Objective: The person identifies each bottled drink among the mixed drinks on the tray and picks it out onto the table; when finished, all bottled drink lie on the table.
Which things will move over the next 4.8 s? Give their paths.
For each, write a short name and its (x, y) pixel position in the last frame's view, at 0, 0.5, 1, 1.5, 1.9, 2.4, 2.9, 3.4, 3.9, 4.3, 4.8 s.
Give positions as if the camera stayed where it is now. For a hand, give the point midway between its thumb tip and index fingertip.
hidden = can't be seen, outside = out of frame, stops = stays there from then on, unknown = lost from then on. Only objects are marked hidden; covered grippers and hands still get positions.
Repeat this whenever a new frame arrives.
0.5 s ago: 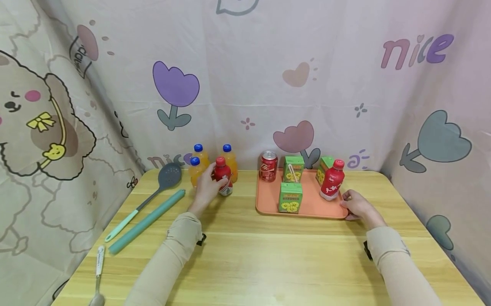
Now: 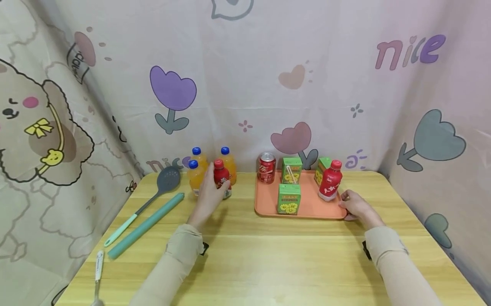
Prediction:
red drink bottle with red cap: (331, 181) (331, 181) (331, 181) (331, 181) (331, 181) (333, 182) (334, 182) (335, 165) (290, 156) (258, 165) (222, 175)
left hand: (216, 169) (267, 159) (312, 165) (325, 173) (331, 176) (334, 177) (336, 175) (336, 157) (291, 147) (256, 159) (218, 170)

